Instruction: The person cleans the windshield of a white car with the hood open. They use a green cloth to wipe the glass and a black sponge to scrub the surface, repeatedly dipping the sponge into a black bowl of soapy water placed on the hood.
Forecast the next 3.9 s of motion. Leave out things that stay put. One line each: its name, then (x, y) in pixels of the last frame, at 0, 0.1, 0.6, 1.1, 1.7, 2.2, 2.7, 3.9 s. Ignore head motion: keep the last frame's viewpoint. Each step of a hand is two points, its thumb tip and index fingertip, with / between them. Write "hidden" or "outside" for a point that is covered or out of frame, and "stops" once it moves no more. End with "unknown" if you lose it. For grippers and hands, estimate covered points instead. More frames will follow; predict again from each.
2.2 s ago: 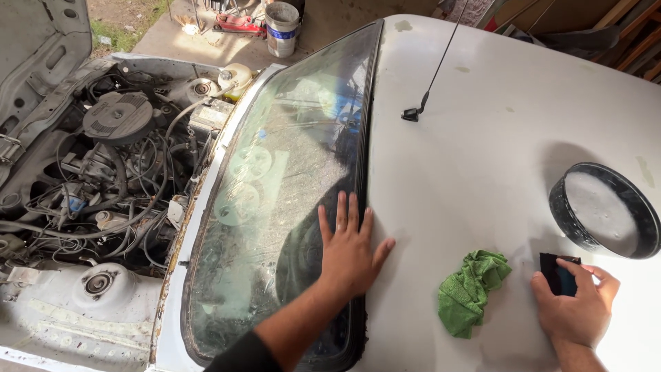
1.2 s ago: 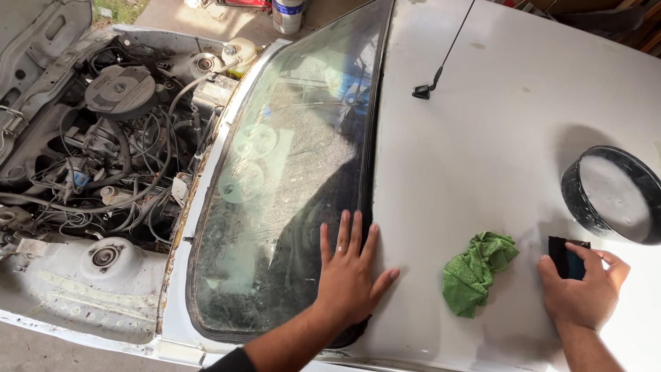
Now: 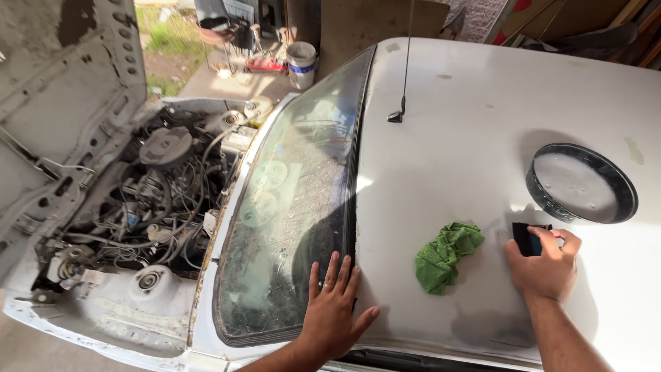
black and blue sponge block: (531, 239) (530, 240) (530, 240) (529, 239) (529, 239) (578, 193) (587, 181) (575, 164)
left hand: (375, 308)/(353, 266) (376, 318)/(354, 276) (383, 254)/(360, 223) (381, 294)/(357, 256) (448, 312)/(446, 262) (454, 315)/(457, 275) (456, 313)/(459, 276) (449, 313)/(448, 280)
right hand: (512, 245)/(528, 237) (512, 245)/(528, 236) (513, 245)/(529, 233) (512, 244)/(528, 232) (506, 243)/(525, 230) (571, 183)/(592, 175) (572, 190)/(598, 168) (553, 160)/(578, 171)

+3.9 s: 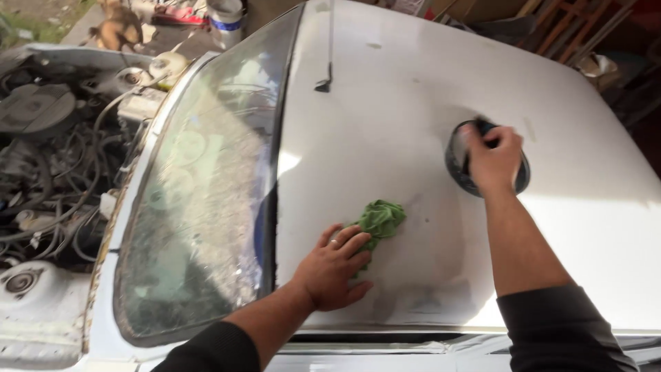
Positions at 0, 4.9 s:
black and blue sponge block: (482, 138) (297, 193)
right hand: (465, 134)/(484, 145) (290, 208)/(304, 203)

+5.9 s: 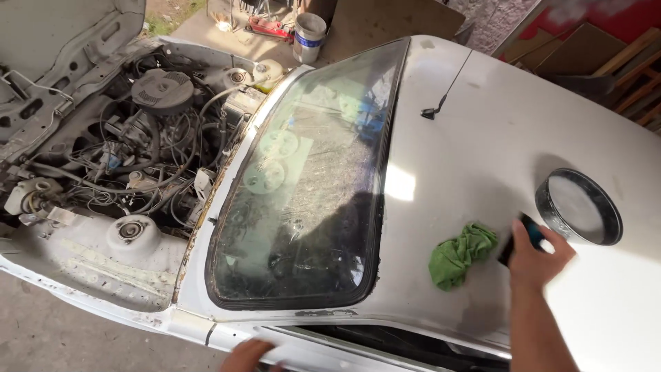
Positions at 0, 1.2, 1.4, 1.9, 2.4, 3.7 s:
green cloth: (460, 254) (398, 175) (398, 134) (392, 187) (386, 238) (518, 301)
black and blue sponge block: (525, 238) (546, 284) (546, 285) (544, 285) (539, 281) (572, 293)
left hand: (306, 365)/(308, 344) (403, 183)/(388, 160) (403, 138)/(391, 119) (393, 198)/(385, 172) (386, 248)/(380, 219) (491, 306)/(512, 286)
right hand: (510, 225)/(532, 229) (521, 279)/(555, 281) (522, 282)/(554, 283) (521, 282)/(551, 283) (519, 277)/(550, 276) (548, 284)/(586, 286)

